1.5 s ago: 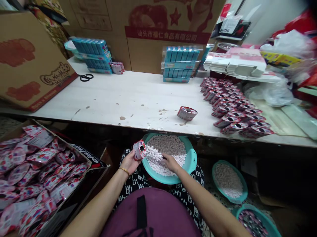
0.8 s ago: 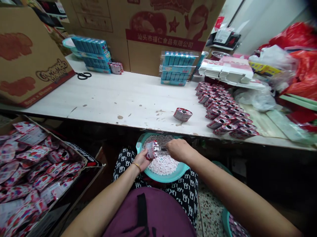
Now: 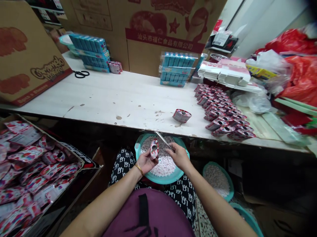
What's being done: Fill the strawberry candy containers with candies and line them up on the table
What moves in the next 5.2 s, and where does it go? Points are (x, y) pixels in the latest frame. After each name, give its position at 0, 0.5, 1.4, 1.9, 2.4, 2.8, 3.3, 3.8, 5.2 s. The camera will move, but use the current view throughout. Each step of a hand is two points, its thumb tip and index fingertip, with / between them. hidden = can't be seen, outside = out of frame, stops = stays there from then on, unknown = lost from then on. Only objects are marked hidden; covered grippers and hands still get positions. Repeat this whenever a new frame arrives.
metal scoop: (163, 140) (163, 132) (161, 156) (161, 164) (156, 152) (167, 149) (163, 156) hidden (168, 149)
strawberry candy container: (154, 149) (154, 144) (181, 121) stops
strawberry candy container: hidden hidden hidden hidden (117, 157) (147, 152) (153, 155) (145, 150) (155, 154)
left hand: (152, 148)/(157, 149) (149, 142)/(153, 140) (55, 174)/(47, 163) (49, 170)/(49, 167) (108, 157)/(120, 152) (149, 153)/(148, 147) (151, 157)/(156, 152) (144, 155)/(145, 149) (155, 157)/(155, 150)
right hand: (167, 149)/(167, 148) (165, 141)/(164, 142) unknown

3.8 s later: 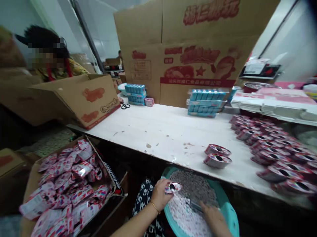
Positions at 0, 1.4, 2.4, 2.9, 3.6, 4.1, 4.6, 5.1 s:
metal scoop: hidden (204, 196) (217, 170) (190, 212) (192, 196) (205, 205) (198, 200) (188, 201)
strawberry candy container: (173, 188) (185, 196) (220, 168) stops
strawberry candy container: hidden hidden hidden hidden (142, 192) (183, 192) (182, 193) (165, 183)
left hand: (172, 196)/(174, 187) (186, 203)/(186, 192) (108, 181)/(102, 172) (105, 205)/(105, 193) (142, 200)/(139, 184) (181, 187)/(183, 185) (178, 189)/(180, 187) (161, 183)/(164, 180)

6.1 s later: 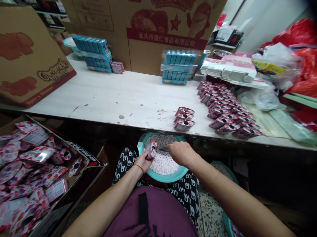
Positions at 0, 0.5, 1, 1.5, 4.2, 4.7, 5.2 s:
metal scoop: (162, 155) (162, 159) (166, 152) (167, 154) (166, 160) stops
strawberry candy container: (151, 149) (140, 147) (150, 151) (150, 147) hidden (194, 88) hidden
left hand: (148, 150)/(149, 148) (137, 148)/(138, 145) (147, 151)/(148, 148) (146, 148)/(148, 147) unknown

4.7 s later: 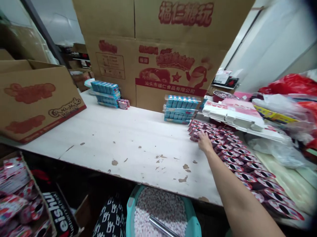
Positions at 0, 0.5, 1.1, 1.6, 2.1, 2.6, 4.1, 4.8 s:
metal scoop: (163, 228) (166, 231) (164, 222) (155, 220) (162, 218) (165, 223) (168, 229) (161, 233)
strawberry candy container: hidden hidden outside outside (140, 217) (147, 219) (146, 217) (147, 204)
right hand: (201, 139)/(199, 132) outside outside (159, 231)/(155, 223) outside/(168, 230) outside outside outside

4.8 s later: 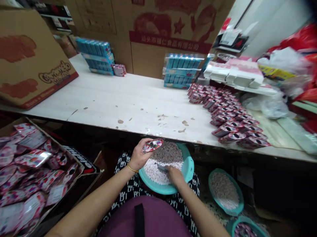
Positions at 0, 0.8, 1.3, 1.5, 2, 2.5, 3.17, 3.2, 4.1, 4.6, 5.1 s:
metal scoop: (163, 169) (156, 162) (151, 158) (160, 156) (165, 165) (167, 157) (161, 157) (161, 158) (192, 159) (179, 166) (161, 163)
strawberry candy container: (153, 145) (173, 114) stops
strawberry candy container: hidden hidden (54, 169) (112, 161) (158, 162) (142, 153) (147, 155) (148, 155) (163, 144) (172, 121) (173, 121)
left hand: (154, 150)/(153, 140) (67, 169)/(61, 161) (59, 173)/(50, 166) (113, 166)/(111, 157) (154, 168)/(159, 159) (142, 158)/(142, 150) (146, 159)/(148, 151) (147, 160)/(150, 152) (166, 150)/(163, 141) (170, 127)/(161, 115) unknown

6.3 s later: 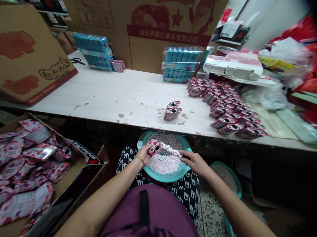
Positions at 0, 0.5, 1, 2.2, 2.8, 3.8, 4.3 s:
metal scoop: (171, 151) (163, 150) (161, 150) (171, 153) (164, 123) hidden hidden
strawberry candy container: (154, 146) (156, 150) (142, 144) (149, 145) (167, 120) stops
left hand: (153, 144)/(153, 142) (153, 147)/(154, 146) (138, 144)/(140, 142) (146, 145)/(146, 143) (132, 136)/(134, 134) unknown
right hand: (181, 158)/(176, 152) (173, 153)/(172, 155) (165, 155)/(161, 152) (179, 158)/(176, 153) (173, 131)/(167, 124) unknown

